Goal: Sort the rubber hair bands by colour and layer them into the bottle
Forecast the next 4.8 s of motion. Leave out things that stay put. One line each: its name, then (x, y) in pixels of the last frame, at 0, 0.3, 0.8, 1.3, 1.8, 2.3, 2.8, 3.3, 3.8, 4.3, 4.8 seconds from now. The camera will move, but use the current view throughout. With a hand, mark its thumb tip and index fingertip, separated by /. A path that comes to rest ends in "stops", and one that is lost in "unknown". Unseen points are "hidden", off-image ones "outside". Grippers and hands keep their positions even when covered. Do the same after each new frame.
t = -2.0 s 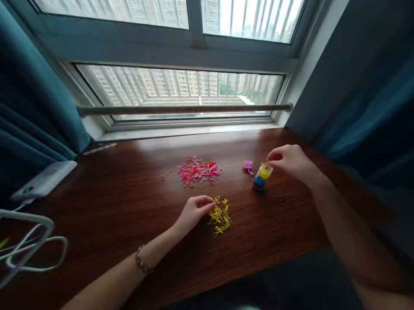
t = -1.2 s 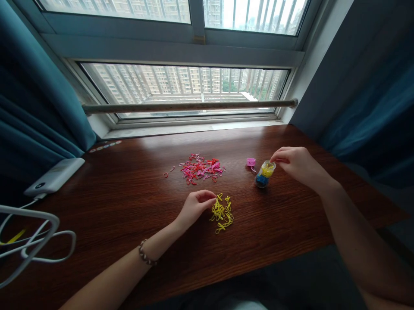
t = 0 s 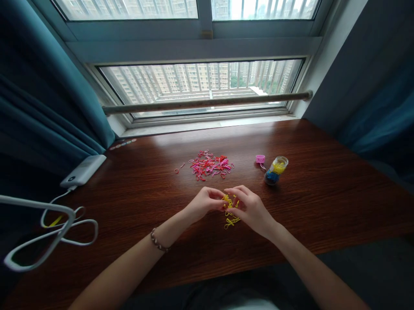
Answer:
bunch of yellow hair bands: (227, 200) (229, 204) (229, 198) (230, 201) (232, 195) (268, 156) (282, 163) hidden hidden hidden hidden
left hand: (229, 203)/(230, 202) (229, 207)/(232, 207) (230, 198)/(235, 203) (230, 203)/(229, 200) (229, 196)/(226, 194) (266, 159)/(265, 157) (283, 159)/(284, 164) (282, 159)/(289, 159) (264, 160)/(268, 160) (225, 210)/(221, 196) (226, 204)/(226, 203)
right hand: (230, 209)/(225, 194) (229, 208)/(226, 205) (231, 200)/(229, 202) (234, 204)/(231, 203) (238, 200)/(236, 193) (232, 210)/(232, 202) (233, 209)/(232, 202) (233, 207)/(232, 204) (237, 204)/(234, 206) (231, 195)/(228, 195) (230, 200)/(227, 201)

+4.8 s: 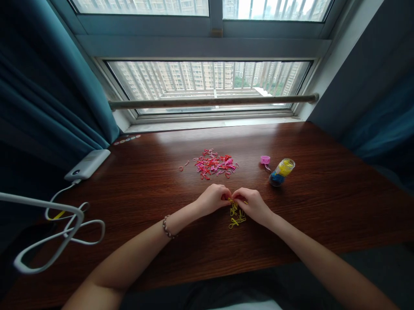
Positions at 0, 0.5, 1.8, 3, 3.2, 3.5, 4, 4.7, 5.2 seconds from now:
bunch of yellow hair bands: (232, 202) (233, 197) (232, 200) (234, 198) (237, 193) (237, 192) (237, 194) (235, 196) (237, 191)
left hand: (231, 203)/(230, 202) (233, 197)/(234, 196) (229, 200)/(230, 201) (236, 198)/(235, 196) (238, 199)/(239, 195) (237, 193)/(236, 194) (239, 197)/(236, 196) (236, 197)/(235, 195) (233, 199)/(233, 200)
right hand: (235, 199)/(232, 200) (236, 200)/(234, 194) (237, 205)/(236, 206) (238, 196)/(236, 197) (240, 195)/(238, 195) (241, 194)/(240, 193) (240, 196)/(239, 190) (240, 196)/(236, 196) (244, 192)/(241, 190)

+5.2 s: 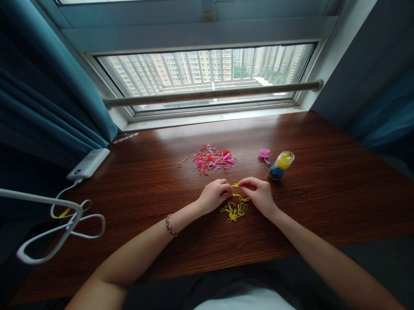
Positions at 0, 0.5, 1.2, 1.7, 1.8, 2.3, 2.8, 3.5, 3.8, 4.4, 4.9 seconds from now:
bunch of yellow hair bands: (235, 186) (235, 188) (234, 188) (252, 179) (282, 158) (286, 157) hidden hidden hidden hidden hidden
bunch of yellow hair bands: hidden hidden hidden hidden hidden hidden hidden hidden (231, 210) (236, 212) (233, 193)
left hand: (232, 194)/(232, 195) (235, 192)/(234, 191) (235, 191)/(235, 186) (237, 196)/(237, 181) (236, 195)/(236, 183) (235, 192)/(237, 189) (234, 190)/(236, 189) (229, 212)/(226, 200) (227, 226)/(229, 207) (230, 213)/(231, 216) (232, 193)/(231, 193)
right hand: (241, 187)/(238, 185) (237, 189)/(237, 187) (236, 193)/(233, 193) (261, 180)/(253, 181) (288, 159)/(280, 158) (292, 155)/(284, 155) (291, 169)/(281, 149) (290, 165)/(276, 145) (295, 162)/(282, 145) (249, 214)/(240, 209) (238, 206)/(236, 194)

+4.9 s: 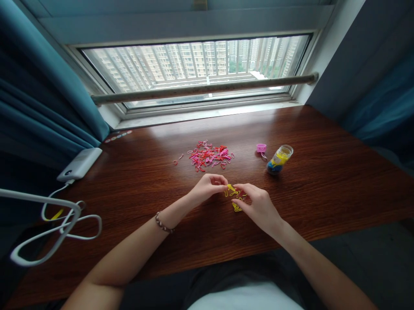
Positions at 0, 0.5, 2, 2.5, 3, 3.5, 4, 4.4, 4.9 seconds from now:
bunch of yellow hair bands: (230, 189) (232, 186) (281, 145) (284, 151) hidden hidden hidden hidden hidden
bunch of yellow hair bands: (237, 207) (237, 207) (237, 207) (237, 207) (237, 207) (237, 207) (236, 198) (246, 185) (285, 144)
left hand: (229, 188)/(228, 189) (231, 187)/(232, 186) (280, 145)/(283, 143) (289, 148)/(289, 152) (289, 144)/(288, 147) (234, 202)/(235, 190) (234, 206)/(231, 198) (235, 203)/(233, 196) (241, 204)/(238, 196)
right hand: (235, 201)/(233, 189) (233, 190)/(228, 183) (254, 184)/(255, 179) (258, 184)/(255, 184) (259, 184)/(255, 184) (238, 217)/(241, 193) (243, 198)/(240, 202) (253, 188)/(249, 186) (290, 144)/(288, 143)

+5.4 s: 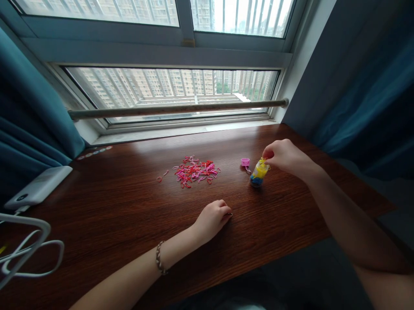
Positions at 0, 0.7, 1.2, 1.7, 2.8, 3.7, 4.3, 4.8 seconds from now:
yellow hair band: hidden (266, 176) (268, 167) (270, 159) hidden hidden hidden hidden
few yellow hair bands: (228, 215) (227, 217) (219, 207) (222, 214) (263, 163) hidden hidden hidden
left hand: (230, 215)/(231, 217) (225, 217)/(226, 218) (222, 199)/(219, 196) (222, 215)/(222, 213) (262, 163)/(262, 163) (216, 187)/(220, 188) (156, 176)/(157, 172) (163, 179)/(168, 176)
right hand: (267, 161)/(264, 160) (276, 156)/(272, 157) (268, 172)/(267, 170) (274, 158)/(273, 158) (276, 179)/(273, 178) (259, 194)/(254, 191) (217, 172)/(213, 170) (221, 171)/(217, 169)

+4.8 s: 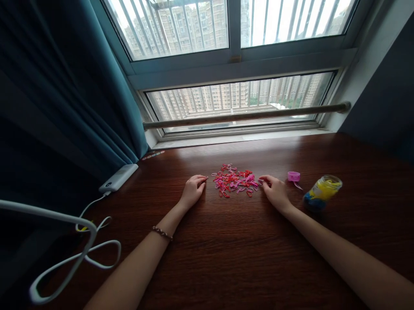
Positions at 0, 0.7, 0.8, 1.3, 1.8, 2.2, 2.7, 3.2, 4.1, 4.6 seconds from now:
light pink hair band: (206, 178) (238, 228) stops
bright pink hair band: (258, 183) (261, 182) (263, 179) (231, 229) stops
pale pink hair band: hidden hidden hidden hidden (213, 181) (242, 220) (238, 221) stops
pink hair band: hidden hidden hidden hidden hidden hidden (245, 185) (248, 187) (237, 232) (237, 232)
pink hair band: hidden hidden hidden hidden hidden hidden (217, 186) (218, 187) (231, 221) (231, 221)
left hand: (204, 183)/(208, 180) (242, 224)/(244, 222) (235, 214)/(238, 212) (217, 187)/(216, 174) (214, 184)/(215, 177) (242, 222)/(245, 222) (218, 188)/(219, 190) (216, 190)/(219, 188) (214, 187)/(215, 186) (221, 192)/(224, 196)
right hand: (265, 181)/(259, 178) (264, 180)/(263, 174) (262, 178)/(263, 173) (243, 199)/(240, 200) (245, 197)/(236, 193) (247, 194)/(240, 193) (251, 189)/(243, 187) (252, 187)/(247, 184) (248, 194)/(243, 192) (256, 188)/(254, 184)

